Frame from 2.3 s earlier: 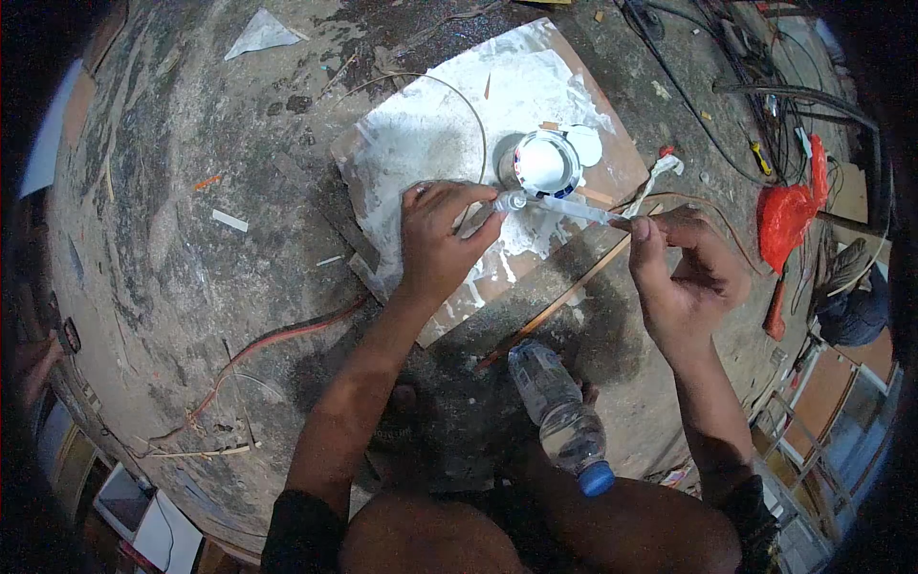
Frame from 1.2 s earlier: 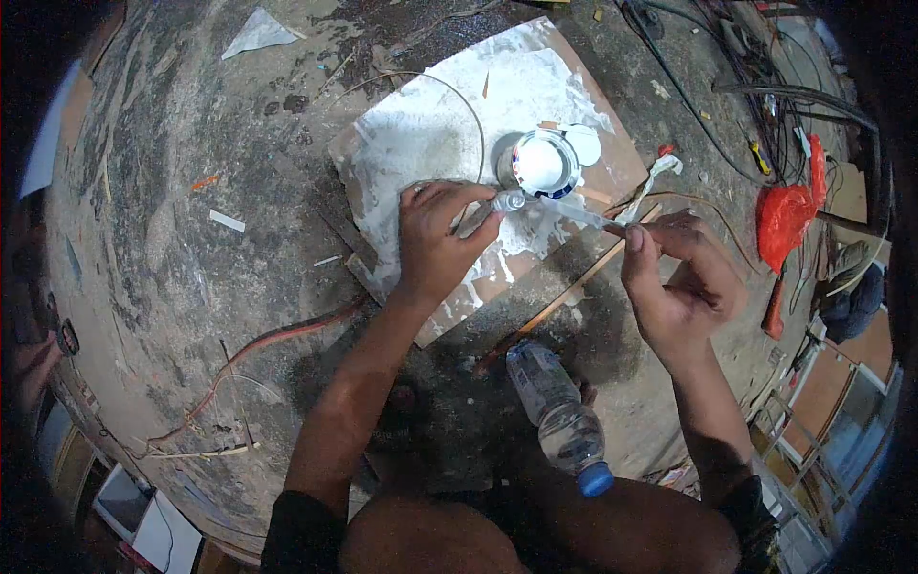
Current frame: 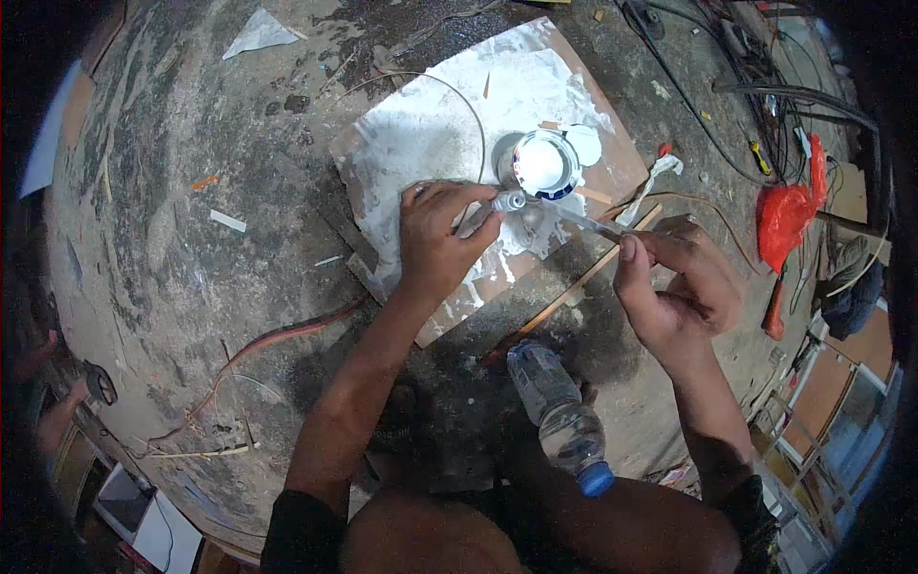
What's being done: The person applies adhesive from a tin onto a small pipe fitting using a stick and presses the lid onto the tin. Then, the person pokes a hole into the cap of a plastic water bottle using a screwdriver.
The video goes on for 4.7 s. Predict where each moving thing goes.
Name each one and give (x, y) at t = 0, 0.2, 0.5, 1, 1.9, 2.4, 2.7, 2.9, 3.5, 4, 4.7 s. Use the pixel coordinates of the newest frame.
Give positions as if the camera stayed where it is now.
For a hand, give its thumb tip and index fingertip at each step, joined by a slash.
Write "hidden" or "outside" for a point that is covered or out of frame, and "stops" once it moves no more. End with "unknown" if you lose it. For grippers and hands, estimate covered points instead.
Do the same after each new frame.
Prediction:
flat wooden stick coated in white: (585, 222) (585, 223) (569, 217) (569, 173) (594, 181) (587, 207) (587, 207) (588, 208) (586, 205) (577, 167) (583, 182)
right hand: (625, 240)/(638, 240) (624, 241)/(637, 241) (602, 237)/(613, 231) (595, 195)/(601, 190) (644, 184)/(639, 191) (645, 210)/(647, 215) (645, 212)/(646, 216) (646, 214)/(647, 217) (642, 213)/(646, 216) (610, 193)/(615, 181) (629, 206)/(634, 196)

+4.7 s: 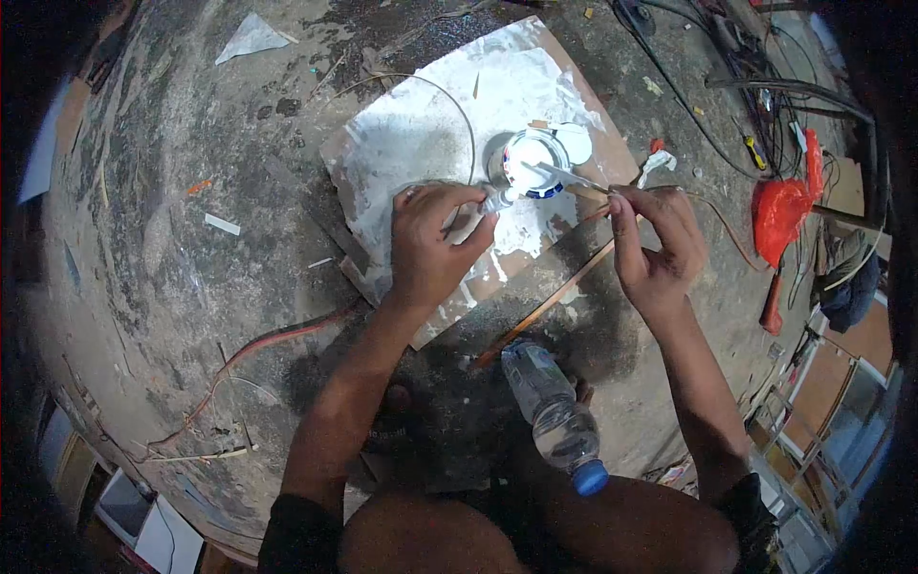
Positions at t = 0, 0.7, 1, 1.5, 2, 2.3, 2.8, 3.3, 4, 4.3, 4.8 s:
small white plastic bottle-like fitting: (495, 199) (494, 162) (498, 156) (488, 159) (512, 151) (537, 148) (504, 130) (501, 135) (489, 138) stops
flat wooden stick coated in white: (572, 178) (586, 169) (587, 170) (581, 169) (606, 168) (634, 180) (607, 173) (606, 172) (617, 173) (602, 172) (595, 171)
left hand: (489, 216)/(480, 196) (498, 173)/(491, 150) (504, 168)/(503, 136) (489, 171)/(493, 136) (509, 160)/(506, 130) (529, 159)/(530, 125) (502, 140)/(499, 115) (504, 140)/(493, 118) (487, 145)/(482, 125) stops
right hand: (619, 201)/(624, 191) (629, 190)/(633, 184) (631, 191)/(635, 185) (626, 191)/(630, 185) (630, 195)/(638, 190) (649, 206)/(651, 200) (642, 202)/(646, 195) (644, 200)/(649, 193) (657, 194)/(654, 186) (646, 190)/(636, 186) (639, 181)/(621, 192)

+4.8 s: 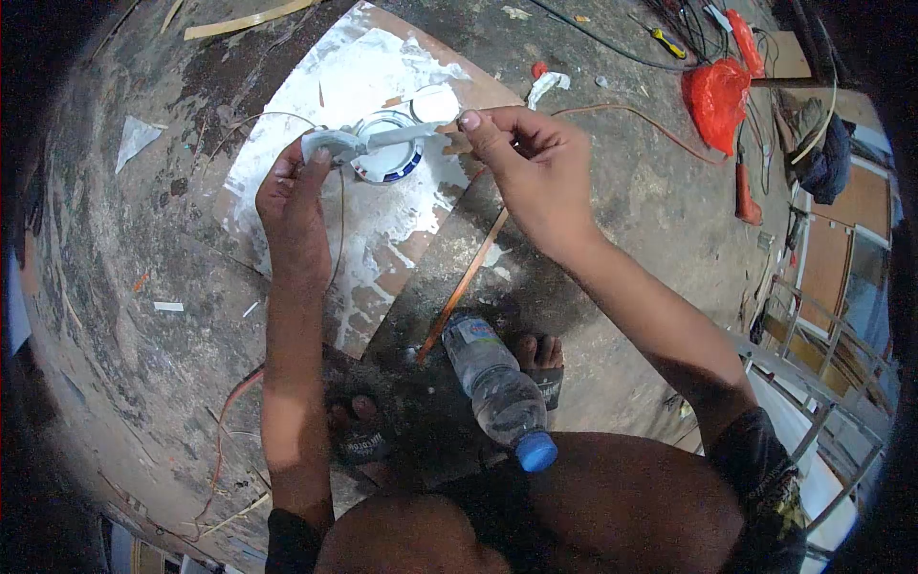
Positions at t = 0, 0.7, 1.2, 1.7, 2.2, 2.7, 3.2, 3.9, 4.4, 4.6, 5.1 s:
small white plastic bottle-like fitting: (331, 145) (297, 188) (314, 218) (331, 241) (323, 250) (317, 230) (341, 228) (348, 223) stops
flat wooden stick coated in white: (416, 132) (420, 131) (409, 135) (411, 137) (410, 136) (395, 160) (389, 136) (393, 155) (408, 141) (416, 139) (423, 140)
left hand: (321, 153)/(324, 134) (283, 201)/(292, 173) (307, 233)/(290, 198) (306, 260)/(306, 214) (337, 268)/(298, 232) (329, 244)/(298, 210) (349, 234)/(319, 206) (349, 233)/(322, 206) (352, 233)/(327, 204) (352, 233)/(328, 205) (349, 230)/(318, 209)
right hand: (468, 119)/(462, 139) (464, 135)/(466, 129) (459, 139)/(458, 130) (463, 142)/(461, 132) (464, 140)/(463, 129) (415, 166)/(419, 163) (415, 131)/(424, 126) (421, 138)/(434, 143) (458, 114)/(471, 137) (464, 111)/(473, 131) (470, 118)/(477, 134)

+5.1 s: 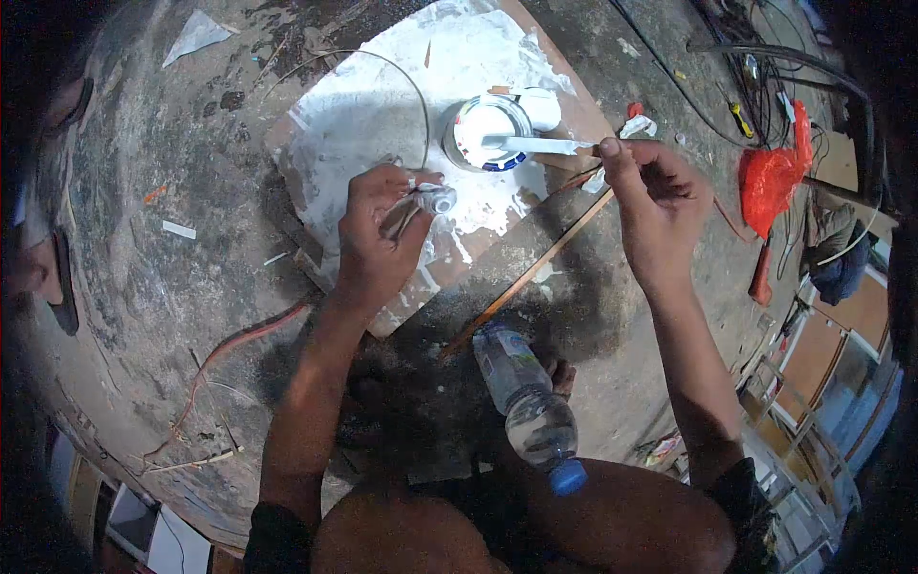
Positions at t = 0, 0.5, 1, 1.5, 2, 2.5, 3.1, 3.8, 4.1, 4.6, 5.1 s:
small white plastic bottle-like fitting: (436, 199) (458, 190) (459, 183) (462, 186) (461, 185) (460, 186) (450, 180) (448, 180) stops
flat wooden stick coated in white: (551, 146) (569, 138) (597, 177) (577, 197) (574, 197) (571, 196) (543, 189) (523, 194) (501, 184) (532, 163) (575, 145)
left hand: (425, 207)/(405, 175) (447, 205)/(415, 161) (450, 195)/(421, 145) (456, 199)/(425, 148) (455, 199)/(424, 151) (453, 199)/(424, 153) (447, 194)/(417, 154) (442, 193)/(414, 157) stops
right hand: (609, 146)/(604, 161) (635, 141)/(626, 148) (686, 180)/(676, 189) (670, 200)/(666, 213) (666, 199)/(663, 211) (661, 198)/(659, 213) (612, 202)/(620, 198) (579, 206)/(589, 203) (557, 197)/(566, 190) (583, 176)/(588, 173) (603, 172)/(591, 183)

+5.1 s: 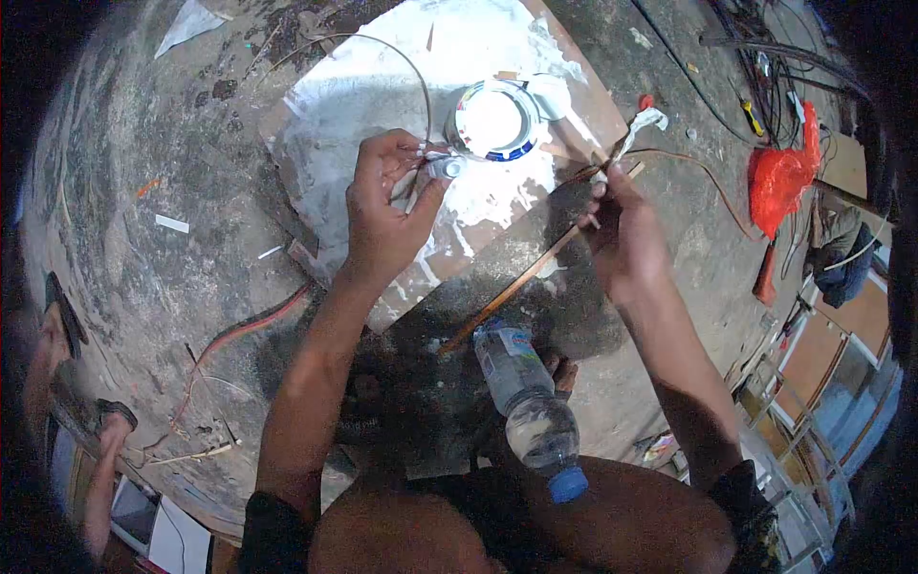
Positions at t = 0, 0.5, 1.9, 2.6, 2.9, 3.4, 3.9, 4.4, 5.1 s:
flat wooden stick coated in white: (585, 136) (563, 134) stops
thin pointed wood splinter: (430, 37) (430, 37) hidden (463, 159) (457, 160) (458, 168) (494, 163) (505, 195) hidden
right hand: (614, 166)/(601, 178) (591, 156)/(579, 175) (468, 14)/outside (477, 174)/(474, 163) (480, 171)/(476, 159) (486, 185)/(478, 169) (540, 173)/(541, 158) (526, 202)/(531, 193) (549, 81)/(540, 58)

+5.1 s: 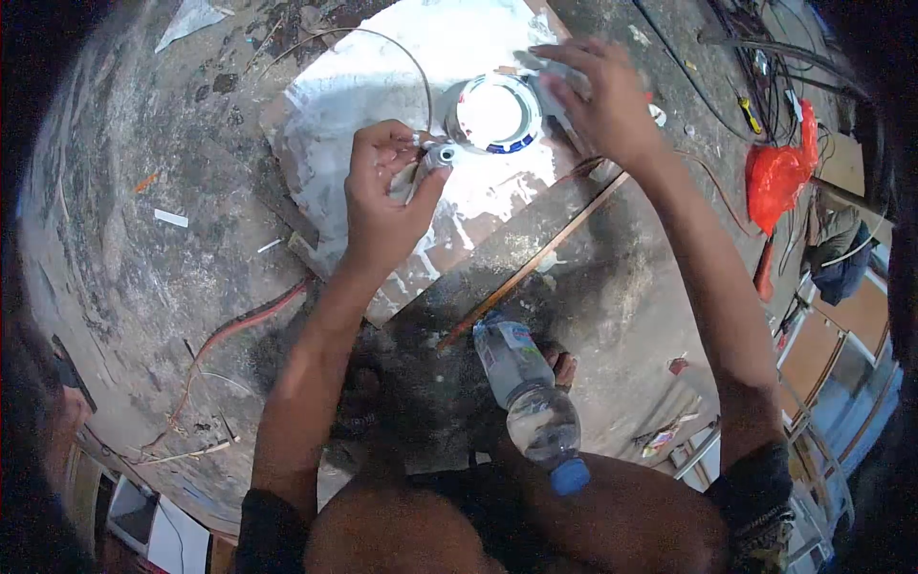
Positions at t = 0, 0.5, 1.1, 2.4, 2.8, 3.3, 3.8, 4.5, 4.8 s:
short bent strip coated in white: (509, 70) (515, 66) (534, 93) hidden (526, 115) (543, 153) (530, 168) (509, 167) (502, 167)
left hand: (437, 169)/(405, 130) (441, 170)/(414, 137) (443, 171)/(420, 141) stops
right hand: (549, 76)/(540, 54) (523, 60)/(517, 43) (557, 83)/(554, 66) (532, 137)/(507, 100) (557, 125)/(555, 95) (602, 155)/(611, 122) (586, 175)/(593, 143) (559, 196)/(554, 175) (556, 201)/(549, 180)

